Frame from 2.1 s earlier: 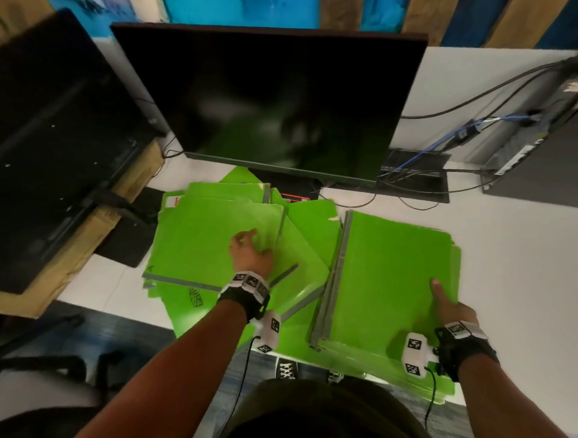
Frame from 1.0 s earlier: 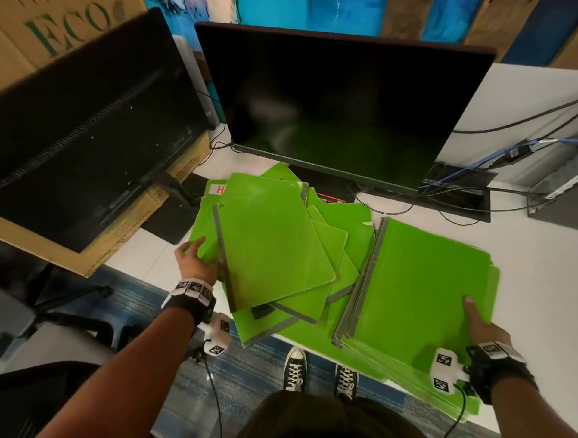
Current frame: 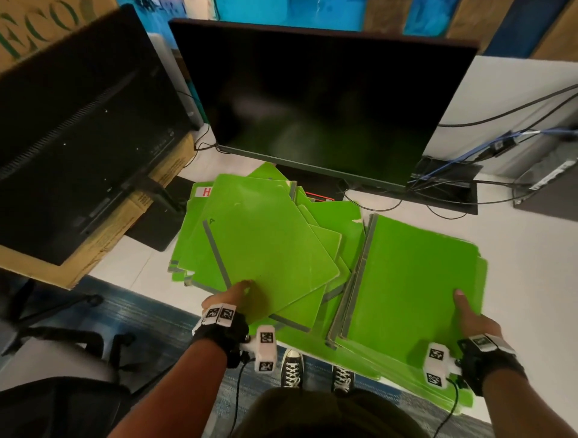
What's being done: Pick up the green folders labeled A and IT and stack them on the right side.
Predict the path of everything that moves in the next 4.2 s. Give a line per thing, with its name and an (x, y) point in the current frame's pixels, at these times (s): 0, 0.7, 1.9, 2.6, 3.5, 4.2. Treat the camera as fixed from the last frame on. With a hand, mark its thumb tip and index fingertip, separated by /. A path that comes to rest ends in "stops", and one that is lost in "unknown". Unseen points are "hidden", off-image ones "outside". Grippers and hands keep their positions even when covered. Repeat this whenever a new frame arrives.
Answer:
green folders labeled A: (269, 253) (250, 223) (419, 275) (402, 305) (413, 296) (413, 296)
green folders labeled IT: (248, 185) (248, 185) (248, 185) (248, 185) (245, 210) (252, 242)
left hand: (258, 279)/(236, 300) (231, 250)/(218, 242) (382, 265)/(379, 232) (364, 301)/(355, 259) (248, 257)/(216, 262) (231, 280)/(204, 286)
right hand: (454, 289)/(460, 327) (457, 288)/(460, 325) (479, 309)/(463, 322) (464, 300)/(459, 318) (454, 287)/(464, 318) (452, 288)/(465, 321)

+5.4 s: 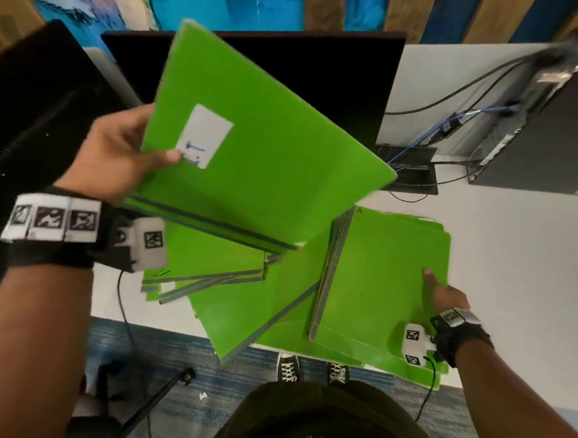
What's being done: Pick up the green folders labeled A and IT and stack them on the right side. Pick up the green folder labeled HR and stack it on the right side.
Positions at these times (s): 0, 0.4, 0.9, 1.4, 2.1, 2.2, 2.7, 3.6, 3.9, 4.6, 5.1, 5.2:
green folders labeled IT: (253, 149) (378, 238) (370, 282) (376, 283) (382, 279) stops
green folders labeled HR: (203, 257) (203, 257) (203, 257) (203, 257) (207, 235) (206, 233) (206, 235) (212, 230) (215, 249) (169, 165) (388, 193) (390, 209)
left hand: (183, 161)/(182, 115) (355, 186)/(383, 152) (349, 216)/(377, 205) (336, 262)/(321, 233) (212, 265)/(184, 290) (211, 256)/(190, 276) (202, 272)/(195, 268) (208, 247)/(204, 269) (189, 268)/(187, 277) (150, 180)/(140, 169) (342, 190)/(331, 157) (348, 206)/(340, 164)
right hand: (425, 267)/(436, 293) (435, 281)/(427, 297) (449, 271)/(433, 294) (429, 261)/(424, 288) (411, 266)/(425, 294) (411, 266)/(426, 294) (410, 267)/(426, 292) (410, 266)/(423, 289) (410, 266)/(424, 289) (411, 266)/(424, 288) (428, 264)/(426, 289) (449, 262)/(436, 292)

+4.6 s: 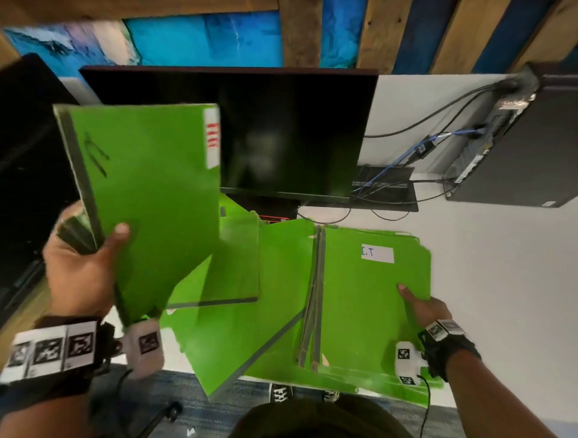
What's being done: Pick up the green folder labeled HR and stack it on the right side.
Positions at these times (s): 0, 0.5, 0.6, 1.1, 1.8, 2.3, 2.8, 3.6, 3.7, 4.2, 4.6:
green folders labeled HR: (149, 203) (367, 223) (371, 235) (363, 294) (368, 304) stops
bunch of plain green folders: (230, 262) (230, 262) (230, 262) (230, 262) (230, 262) (196, 263) (204, 290) (207, 259) (215, 262) (216, 280) (216, 302)
left hand: (130, 216)/(119, 204) (326, 216)/(314, 183) (333, 229)/(323, 188) (325, 252)/(312, 226) (317, 265)/(312, 245) (201, 293)/(156, 327) (205, 314)/(175, 343) (172, 262)/(154, 249) (181, 268)/(163, 253) (191, 292)/(184, 284) (189, 325)/(183, 336)
right hand: (398, 284)/(412, 305) (414, 281)/(414, 306) (434, 279)/(424, 308) (424, 287)/(407, 301) (409, 282)/(415, 306) (404, 281)/(419, 310) stops

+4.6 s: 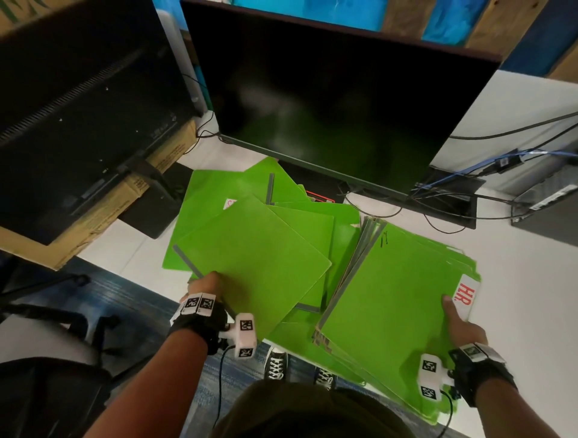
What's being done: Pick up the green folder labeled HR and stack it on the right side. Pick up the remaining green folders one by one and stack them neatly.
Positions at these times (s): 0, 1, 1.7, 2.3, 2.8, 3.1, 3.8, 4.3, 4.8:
bunch of plain green folders: (253, 262) (241, 193) (397, 276) (408, 298) stops
plain green folders with grey spines: (206, 200) (206, 200) (206, 200) (206, 200) (223, 217) (217, 221) (169, 177) (242, 198) (287, 240)
left hand: (220, 276)/(211, 284) (193, 205)/(184, 208) (350, 241)/(344, 227) (309, 249)/(291, 227) (255, 251)/(224, 256) (238, 258)/(193, 278) (171, 200)/(152, 181) (188, 124)/(171, 106) (263, 210)/(242, 215)
right hand: (442, 298)/(447, 326) (446, 298)/(449, 325) (462, 300)/(451, 328) (443, 295)/(445, 331) (441, 295)/(445, 331) (441, 291)/(449, 332) (443, 297)/(451, 338) (440, 296)/(450, 336) (446, 291)/(444, 331)

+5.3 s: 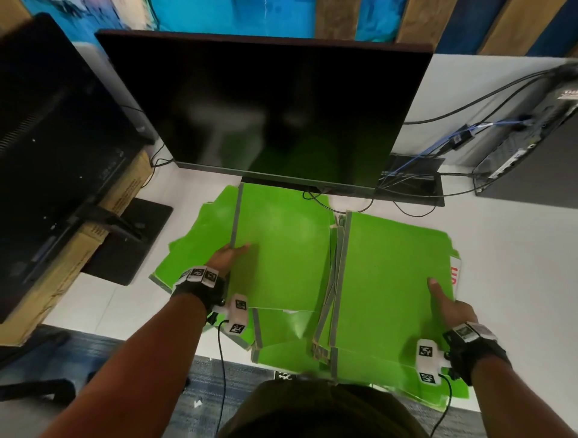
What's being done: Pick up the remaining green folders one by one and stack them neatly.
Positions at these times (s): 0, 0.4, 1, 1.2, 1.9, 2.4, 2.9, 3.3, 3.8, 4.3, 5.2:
plain green folders with grey spines: (282, 248) (268, 256) (257, 175) (344, 237) (387, 293) stops
pair of plain green folders: (199, 239) (199, 239) (199, 239) (199, 239) (199, 239) (228, 261) (229, 287) (218, 266) (223, 257) (225, 247) (195, 251)
left hand: (254, 242)/(242, 252) (244, 258)/(232, 257) (212, 206)/(204, 185) (299, 244)/(296, 211) (340, 296)/(324, 263) (266, 287)/(245, 260) (282, 317)/(260, 269) (226, 314)/(213, 272) (202, 292)/(184, 313) (205, 283)/(200, 298) (140, 284)/(144, 288)
right hand: (427, 276)/(439, 311) (427, 281)/(438, 313) (431, 280)/(437, 310) (432, 282)/(439, 308) (442, 279)/(437, 307) (428, 283)/(438, 311) stops

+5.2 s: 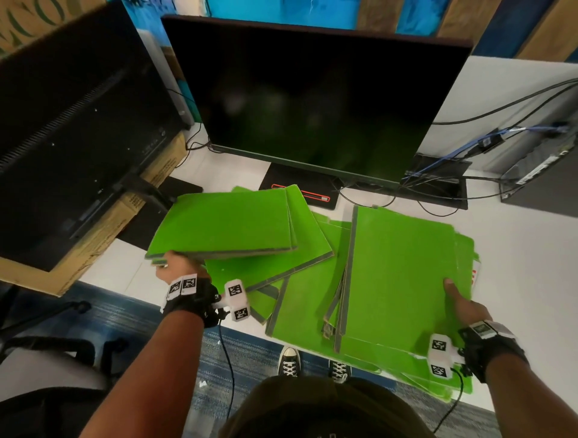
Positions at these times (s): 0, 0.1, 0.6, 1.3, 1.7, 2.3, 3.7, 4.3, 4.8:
pair of plain green folders: (224, 224) (221, 236) (278, 209) (437, 284) stops
plain green folder: (303, 244) (303, 244) (303, 244) (303, 244) (275, 229) (256, 241) (295, 266) (335, 263) (334, 258)
left hand: (170, 251)/(172, 257) (159, 262)/(160, 268) (191, 191)/(196, 181) (351, 234)/(344, 213) (305, 267)/(292, 236) (219, 296)/(248, 283) (265, 250)/(256, 258) (288, 258)/(290, 268) (288, 264)/(285, 264)
right hand: (443, 277)/(456, 313) (442, 275)/(456, 312) (446, 280)/(455, 309) (453, 283)/(447, 303) (441, 283)/(448, 303) (441, 282)/(452, 305) (445, 276)/(449, 307) (469, 291)/(474, 317) (472, 288)/(476, 317)

